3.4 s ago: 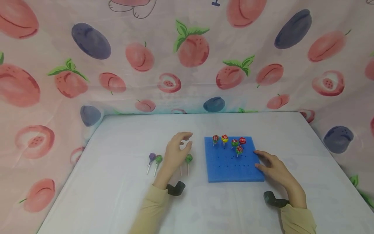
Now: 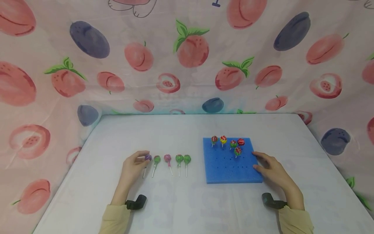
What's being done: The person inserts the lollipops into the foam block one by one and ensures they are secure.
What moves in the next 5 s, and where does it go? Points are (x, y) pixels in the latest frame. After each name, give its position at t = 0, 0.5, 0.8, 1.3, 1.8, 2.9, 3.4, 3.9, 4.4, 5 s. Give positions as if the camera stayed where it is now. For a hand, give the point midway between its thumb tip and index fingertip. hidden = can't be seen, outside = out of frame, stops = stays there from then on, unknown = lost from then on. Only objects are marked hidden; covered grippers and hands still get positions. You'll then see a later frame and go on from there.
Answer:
purple lollipop: (148, 159) (151, 158) (157, 157) (165, 155) (178, 153) (207, 149) (217, 148) (223, 148) (225, 149) (226, 149)
left hand: (150, 156) (153, 157) (159, 156) (167, 155) (180, 152) (209, 147) (218, 147) (225, 147) (228, 148) (228, 149)

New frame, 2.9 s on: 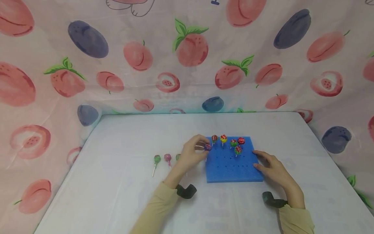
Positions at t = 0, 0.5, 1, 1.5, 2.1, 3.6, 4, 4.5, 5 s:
purple lollipop: (207, 148) (217, 147) (223, 147) (225, 148) (226, 148) stops
left hand: (210, 146) (218, 146) (225, 146) (228, 147) (229, 148) (229, 151) (229, 150) (226, 149) (219, 150)

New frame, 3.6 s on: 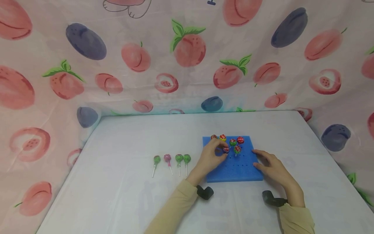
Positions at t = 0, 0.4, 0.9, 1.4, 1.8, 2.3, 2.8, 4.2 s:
left hand: (228, 150) (228, 149) (225, 148) (218, 150) (207, 151) (189, 153) (169, 154) (159, 157)

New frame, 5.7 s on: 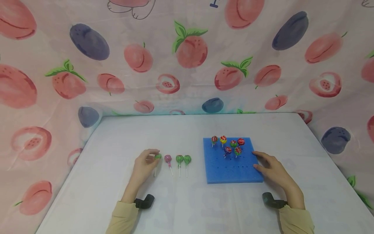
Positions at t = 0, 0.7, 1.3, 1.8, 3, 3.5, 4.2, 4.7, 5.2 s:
green lollipop: (158, 158) (160, 157) (168, 158) (178, 158) (201, 152) (208, 149) (216, 149) stops
left hand: (160, 156) (162, 155) (170, 158) (179, 158) (201, 150) (210, 147) (218, 147) (220, 148) (220, 150)

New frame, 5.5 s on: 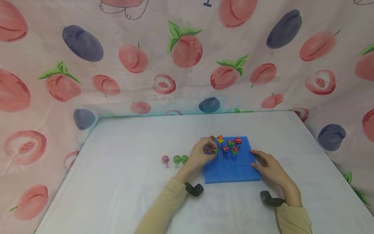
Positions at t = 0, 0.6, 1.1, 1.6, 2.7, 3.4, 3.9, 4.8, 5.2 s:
left hand: (217, 151) (217, 151) (219, 150) (218, 148) (200, 152) (182, 153) (167, 151) (168, 156) (168, 158)

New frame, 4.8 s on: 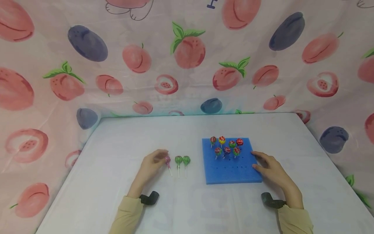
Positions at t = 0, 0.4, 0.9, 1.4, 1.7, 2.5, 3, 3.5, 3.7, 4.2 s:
pink lollipop: (167, 161) (167, 160) (167, 160) (166, 158) (167, 158) (173, 158) (181, 159) (193, 158) (199, 158) (209, 158)
left hand: (169, 155) (169, 158) (169, 158) (168, 157) (168, 156) (175, 159) (184, 159) (196, 158) (202, 159) (213, 159)

